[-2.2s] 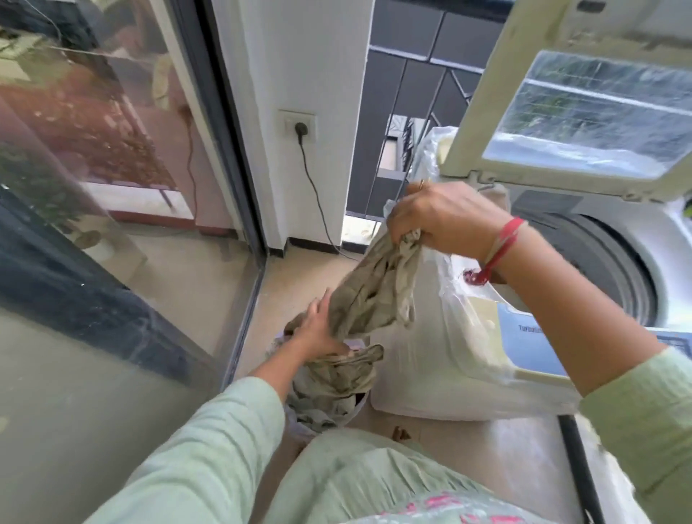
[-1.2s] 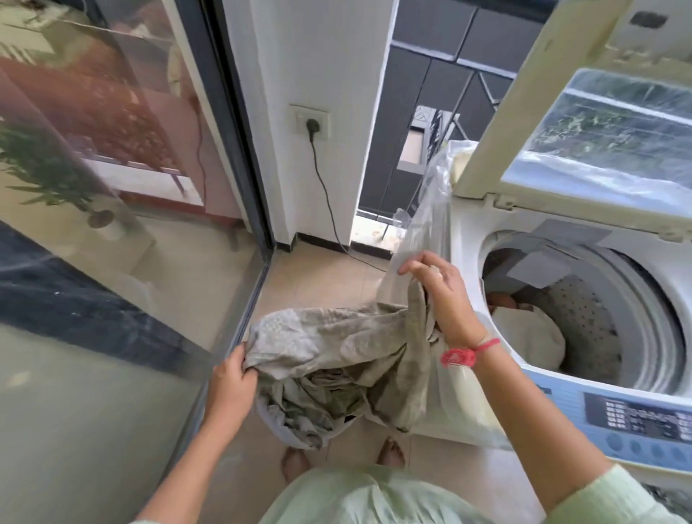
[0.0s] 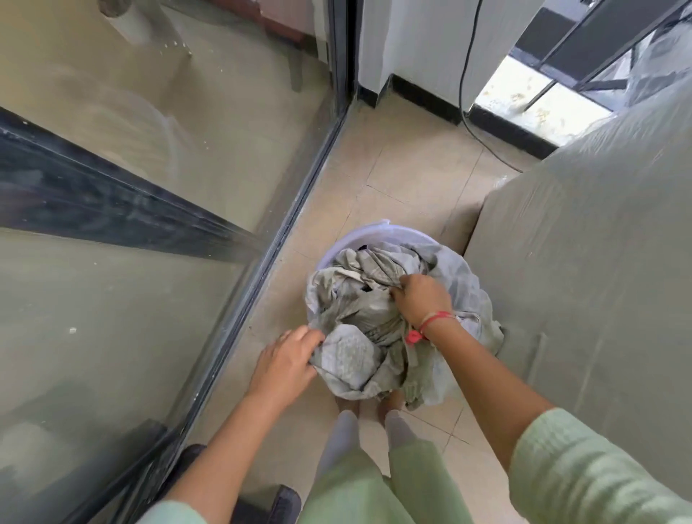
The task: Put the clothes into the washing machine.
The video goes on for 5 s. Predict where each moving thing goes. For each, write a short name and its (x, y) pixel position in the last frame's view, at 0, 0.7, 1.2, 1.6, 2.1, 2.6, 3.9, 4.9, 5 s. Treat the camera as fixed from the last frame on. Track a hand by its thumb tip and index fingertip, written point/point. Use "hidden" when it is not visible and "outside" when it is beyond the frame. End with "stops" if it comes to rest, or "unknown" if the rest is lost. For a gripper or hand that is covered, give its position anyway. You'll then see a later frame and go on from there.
large beige patterned bedsheet: (389, 322) (392, 320) (435, 307) hidden hidden hidden outside outside outside
left hand: (316, 371)/(322, 347) (333, 248)/(324, 242) (343, 278)/(322, 250) (376, 302)/(320, 220) unknown
right hand: (395, 284)/(404, 294) (402, 309)/(417, 335) (542, 272)/(555, 298) unknown

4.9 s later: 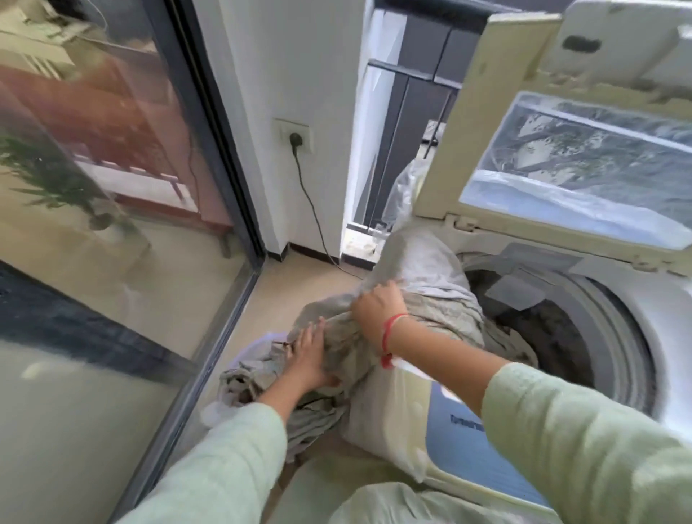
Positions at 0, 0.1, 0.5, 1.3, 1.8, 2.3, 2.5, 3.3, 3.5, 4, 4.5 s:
large beige patterned bedsheet: (373, 335) (355, 337) (405, 312) (497, 292) (386, 317) (403, 299) (460, 285) (479, 317) (433, 324) (452, 309) (452, 328)
left hand: (343, 377)/(321, 315) (343, 360)/(329, 313) (339, 276)/(360, 245) (549, 296)/(575, 266) (338, 378)/(322, 292) (340, 272)/(358, 239) (404, 227)/(434, 186) (478, 307)/(475, 280) (343, 285)/(316, 269) (350, 277)/(352, 294) (398, 258)/(381, 275)
right hand: (364, 328)/(363, 311) (368, 304)/(359, 300) (471, 240)/(437, 218) (688, 272)/(686, 255) (377, 323)/(377, 256) (467, 270)/(450, 235) (554, 243)/(545, 212) (519, 316)/(513, 289) (404, 296)/(417, 229) (610, 238)/(608, 245) (527, 346)/(524, 332)

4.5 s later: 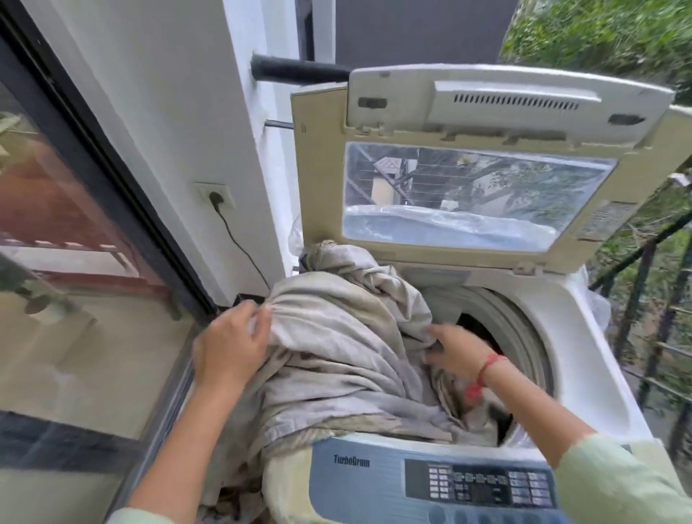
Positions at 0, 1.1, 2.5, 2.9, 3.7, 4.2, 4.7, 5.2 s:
large beige patterned bedsheet: (341, 362) (314, 371) (405, 353) (386, 340) (426, 373) (414, 373) (422, 387) (404, 391)
left hand: (265, 304)/(257, 322) (257, 357)/(238, 319) (333, 327)/(324, 302) (279, 307)/(284, 320) (401, 384)/(387, 379) (321, 288)/(315, 270) (386, 365)/(380, 338) (405, 430)/(404, 381)
right hand: (422, 366)/(426, 351) (353, 319)/(359, 302) (424, 352)/(420, 316) (344, 340)/(318, 294) (487, 355)/(475, 325) (450, 437)/(439, 379) (464, 408)/(457, 384) (431, 430)/(432, 387)

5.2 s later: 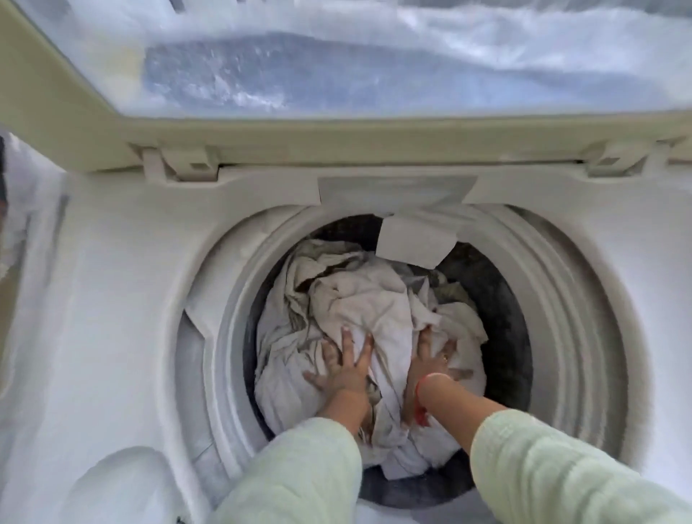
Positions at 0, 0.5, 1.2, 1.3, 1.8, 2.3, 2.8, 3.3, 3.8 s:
large beige patterned bedsheet: (370, 340) (373, 346) (430, 321) stops
light grey garment with dark patch: hidden hidden (194, 408) (194, 408) (194, 408) (183, 415) (112, 419) outside outside
left hand: (364, 404)/(367, 334) (355, 394)/(360, 333) outside outside (41, 508)/(56, 471) (129, 463)/(123, 412) (50, 489)/(41, 416) outside unknown
right hand: (402, 396)/(409, 335) (419, 391)/(414, 336) unknown

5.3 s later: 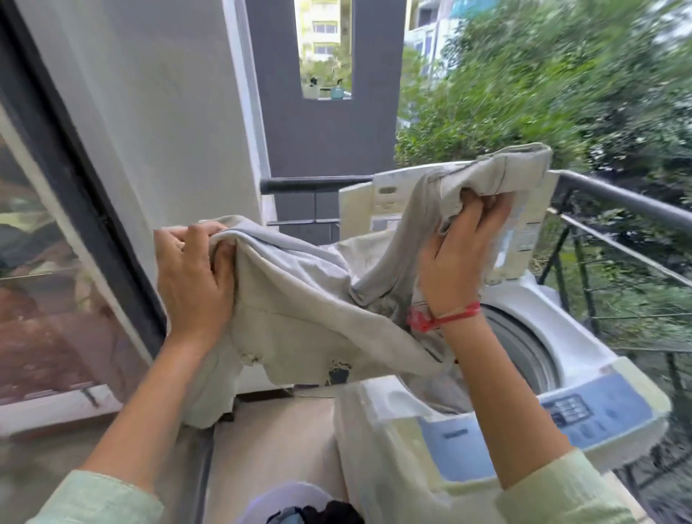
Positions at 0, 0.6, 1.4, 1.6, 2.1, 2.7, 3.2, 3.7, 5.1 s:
light grey garment with dark patch: (341, 308) (445, 364) (402, 348) (442, 322) (470, 393) (446, 422) (461, 387) stops
blue denim shirt: (290, 515) (290, 515) (290, 515) (290, 515) (290, 515) (290, 515) (290, 515) (290, 515) outside
left hand: (238, 236)/(229, 232) (408, 333)/(391, 306) (382, 367)/(374, 334) (412, 317)/(424, 289) (443, 411)/(425, 399) (443, 432)/(418, 395) (440, 390)/(430, 382) (331, 433)/(327, 427) outside
right hand: (456, 226)/(481, 186) (471, 324)/(475, 306) (435, 338)/(413, 314) (480, 304)/(465, 277) (500, 386)/(492, 381) (451, 418)/(446, 383) (450, 360)/(451, 363) (391, 359)/(381, 355) outside

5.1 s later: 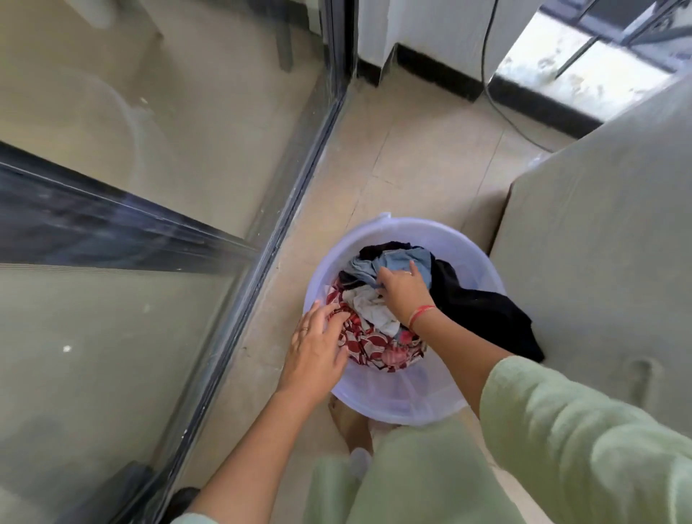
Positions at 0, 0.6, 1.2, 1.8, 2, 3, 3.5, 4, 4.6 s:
left hand: (343, 345)/(345, 314) (324, 409)/(321, 320) unknown
right hand: (390, 285)/(384, 281) (609, 317)/(608, 333) unknown

